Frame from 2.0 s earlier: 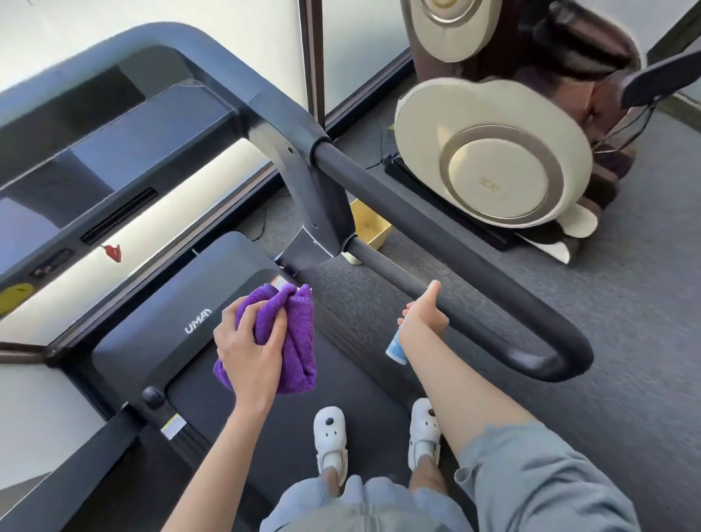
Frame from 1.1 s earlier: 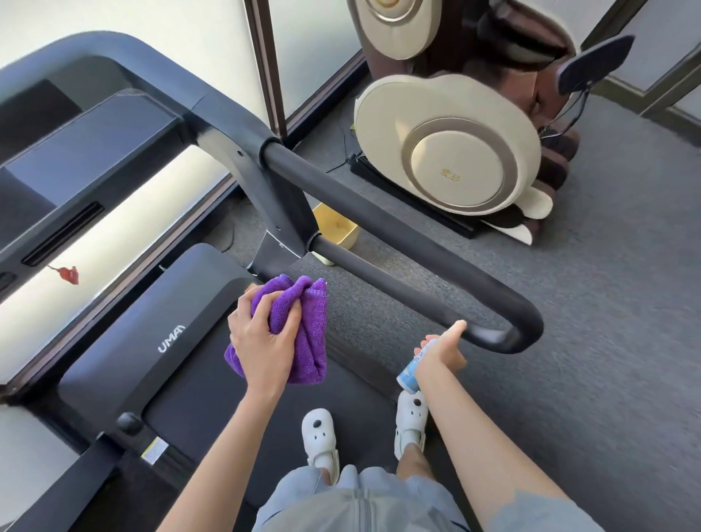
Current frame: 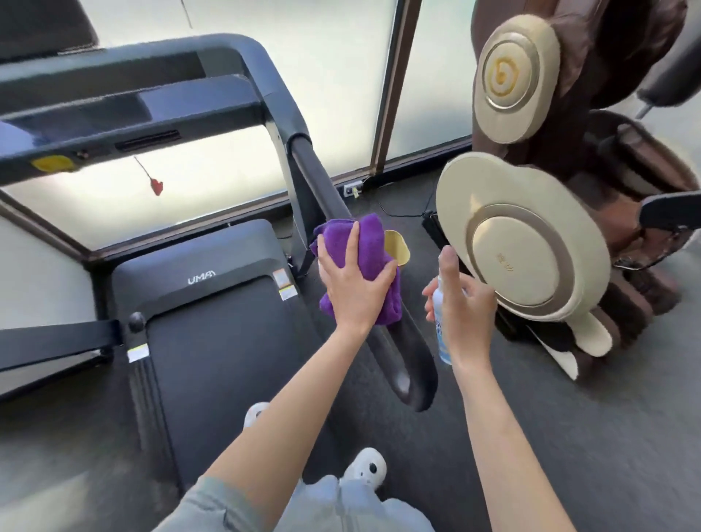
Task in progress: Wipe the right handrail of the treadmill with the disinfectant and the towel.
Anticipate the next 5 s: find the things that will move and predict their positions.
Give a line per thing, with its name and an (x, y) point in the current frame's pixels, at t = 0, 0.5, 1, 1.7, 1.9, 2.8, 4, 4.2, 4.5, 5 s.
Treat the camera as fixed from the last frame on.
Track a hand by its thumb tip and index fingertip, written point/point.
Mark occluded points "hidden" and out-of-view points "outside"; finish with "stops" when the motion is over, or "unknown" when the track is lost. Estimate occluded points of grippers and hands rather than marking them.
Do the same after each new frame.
purple towel: (356, 267) (336, 220) (331, 208) (316, 176) (326, 197) (355, 249) (400, 337) (395, 324) (438, 370) (417, 353)
small disinfectant spray bottle: (444, 318) (430, 286) (426, 259) (410, 250) (432, 266) (430, 272) (514, 331) (493, 321) (481, 308) (486, 282)
left hand: (397, 261)/(361, 225) (356, 208)/(335, 177) (346, 183)/(347, 172) (333, 162)/(320, 145) (348, 188)/(336, 163) (376, 237)/(362, 209) (418, 304)/(390, 286) (414, 296)/(388, 273) (442, 346)/(413, 346) (421, 312)/(386, 334)
right hand: (450, 247)/(423, 300) (435, 224)/(414, 278) (431, 197)/(410, 252) (416, 190)/(394, 243) (439, 205)/(416, 257) (426, 216)/(415, 269) (505, 294)/(494, 332) (487, 280)/(472, 318) (478, 272)/(459, 309) (478, 263)/(469, 292)

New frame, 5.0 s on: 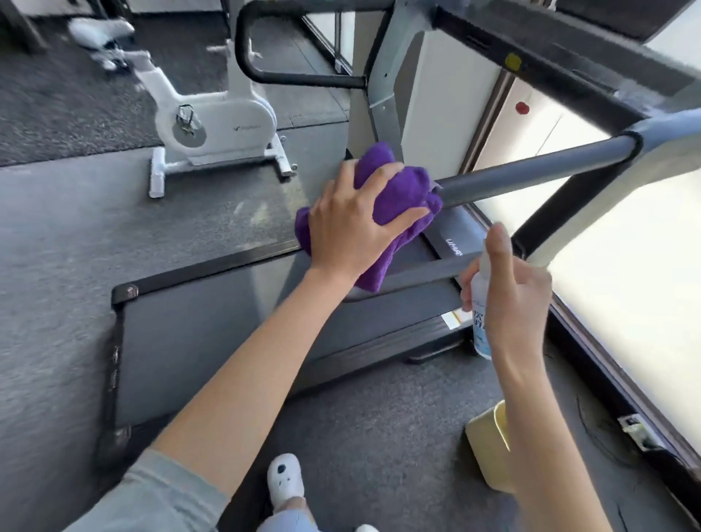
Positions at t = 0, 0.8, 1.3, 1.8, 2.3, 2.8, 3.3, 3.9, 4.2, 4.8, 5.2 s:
purple towel: (375, 217) (373, 218) (507, 180) (526, 179) (568, 163) (492, 184) (459, 191) (418, 266) (441, 266) (448, 269) (485, 262)
small disinfectant spray bottle: (483, 303) (511, 254) (628, 219) (669, 212) (696, 221) (632, 223) (641, 237) (630, 251) (603, 250) (582, 252) (609, 262)
left hand: (422, 204)/(394, 170) (423, 215)/(398, 174) (563, 177)/(528, 132) (578, 180)/(548, 124) (596, 171)/(604, 112) (549, 182)/(509, 140) (495, 195)/(489, 166) (447, 270)/(440, 243) (488, 256)/(461, 247) (488, 266)/(453, 236) (519, 261)/(497, 233)
right hand: (506, 226)/(464, 296) (538, 179)/(487, 244) (662, 154)/(595, 217) (694, 151)/(637, 209) outside/(665, 219) (656, 164)/(599, 225) (666, 174)/(606, 234) (641, 199)/(598, 247) (608, 200)/(576, 251) (583, 206)/(560, 254) (610, 218)/(587, 265)

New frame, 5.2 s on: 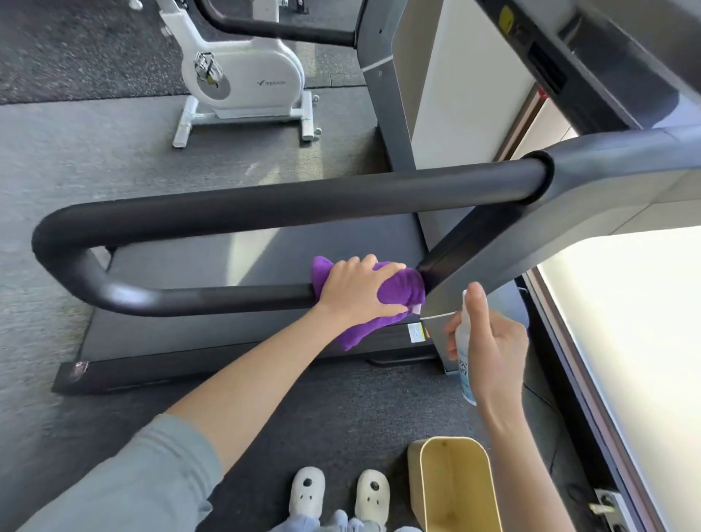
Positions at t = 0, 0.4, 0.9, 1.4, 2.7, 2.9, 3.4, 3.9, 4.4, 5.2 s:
purple towel: (369, 295) (317, 299) (336, 298) (257, 304) (233, 302) (155, 323) (90, 280) (73, 271) (116, 292) (265, 300)
small disinfectant spray bottle: (466, 350) (443, 342) (435, 333) (418, 351) (344, 346) (344, 346) (313, 352) (323, 343) (317, 363) (398, 349)
left hand: (408, 304)/(400, 261) (362, 303)/(346, 261) (368, 311)/(363, 262) (305, 311)/(293, 270) (270, 288)/(252, 274) (189, 295)/(159, 282) (116, 245)/(18, 250) (108, 253)/(0, 232) (126, 268)/(44, 282) (254, 275)/(237, 302)
right hand: (477, 287)/(449, 342) (457, 280)/(427, 333) (446, 267)/(420, 324) (427, 288)/(405, 345) (334, 279)/(336, 335) (332, 278)/(335, 331) (295, 287)/(308, 344) (305, 280)/(318, 332) (305, 296)/(309, 346) (389, 288)/(385, 343)

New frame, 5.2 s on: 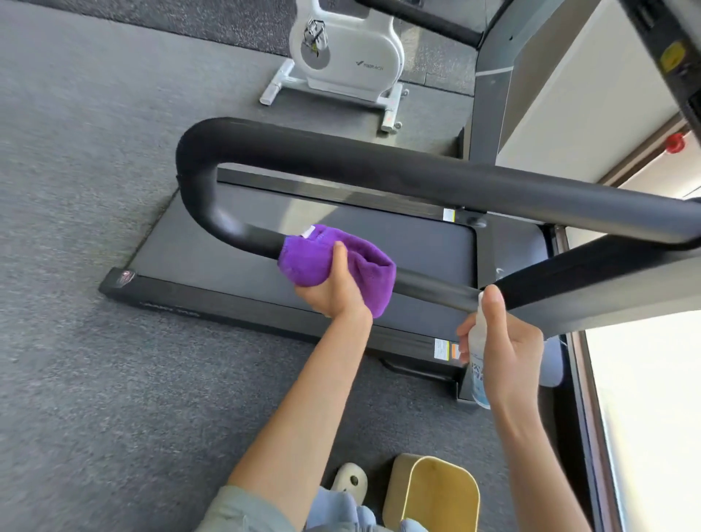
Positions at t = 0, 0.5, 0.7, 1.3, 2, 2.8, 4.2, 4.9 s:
purple towel: (340, 265) (410, 282) (454, 297) (444, 302) (262, 208) (355, 172) (460, 230) (326, 285)
small disinfectant spray bottle: (480, 354) (531, 369) (534, 377) (544, 382) (441, 358) (484, 332) (656, 351) (613, 287)
left hand: (339, 238)/(310, 259) (416, 257)/(384, 283) (455, 272)/(425, 291) (450, 274)/(418, 287) (246, 173)/(241, 173) (363, 131)/(333, 149) (497, 192)/(458, 198) (333, 242)/(341, 245)
right hand: (496, 291)/(461, 345) (554, 311)/(508, 362) (557, 319)/(511, 368) (583, 328)/(519, 369) (466, 293)/(422, 343) (520, 264)/(463, 321) outside/(619, 331) outside/(590, 273)

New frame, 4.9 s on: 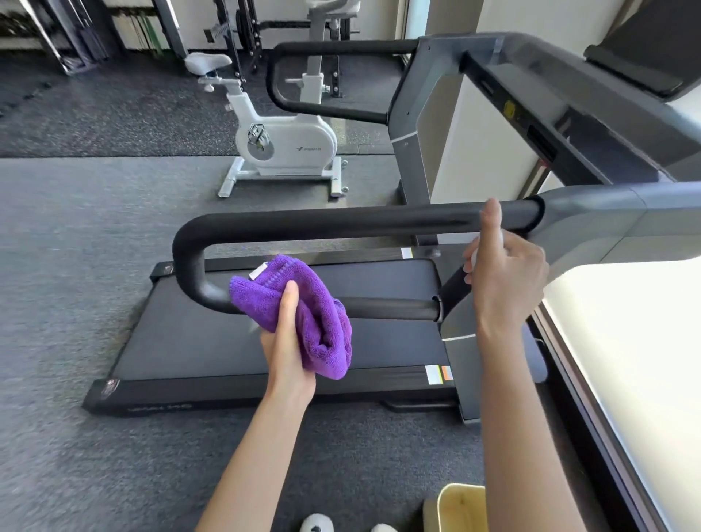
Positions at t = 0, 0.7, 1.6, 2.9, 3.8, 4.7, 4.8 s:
purple towel: (299, 312) (238, 324) (223, 338) (291, 302) (290, 311) (322, 311) (307, 311)
small disinfectant spray bottle: (479, 261) (361, 254) (383, 332) (437, 311) (412, 302) (436, 318) (437, 321)
left hand: (296, 279)/(304, 282) (237, 293)/(253, 296) (222, 307)/(232, 309) (329, 306)/(301, 262) (321, 300)/(310, 280) (355, 312)/(333, 281) (338, 308)/(316, 284)
right hand: (498, 203)/(472, 258) (343, 216)/(363, 260) (377, 292)/(378, 337) (427, 278)/(428, 318) (401, 272)/(409, 311) (441, 278)/(429, 323) (443, 281)/(428, 325)

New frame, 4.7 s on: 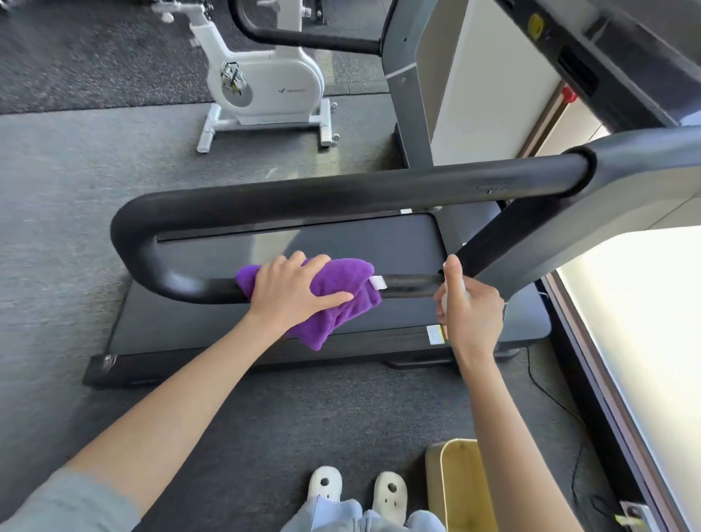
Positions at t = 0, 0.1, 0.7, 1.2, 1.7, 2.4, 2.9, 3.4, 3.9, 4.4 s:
purple towel: (313, 296) (296, 297) (380, 293) (398, 291) (288, 298) (365, 289) (324, 294) (229, 308) (167, 272) (148, 245)
small disinfectant spray bottle: (448, 304) (449, 307) (483, 318) (477, 312) (447, 312) (445, 319) (434, 327) (355, 320) (341, 327) (342, 325)
left hand: (351, 297)/(325, 258) (331, 293)/(305, 263) (411, 302)/(401, 262) (436, 300)/(423, 263) (330, 302)/(304, 264) (410, 297)/(384, 264) (367, 299)/(340, 263) (265, 293)/(240, 272) (182, 240)/(112, 245) (185, 228)/(107, 184)
right hand: (454, 257)/(439, 308) (457, 261)/(438, 310) (496, 270)/(476, 325) (490, 264)/(468, 315) (458, 261)/(438, 312) (458, 266)/(434, 318) (447, 275)/(424, 327) (352, 260)/(341, 317) (336, 266)/(332, 324) (332, 260)/(328, 315)

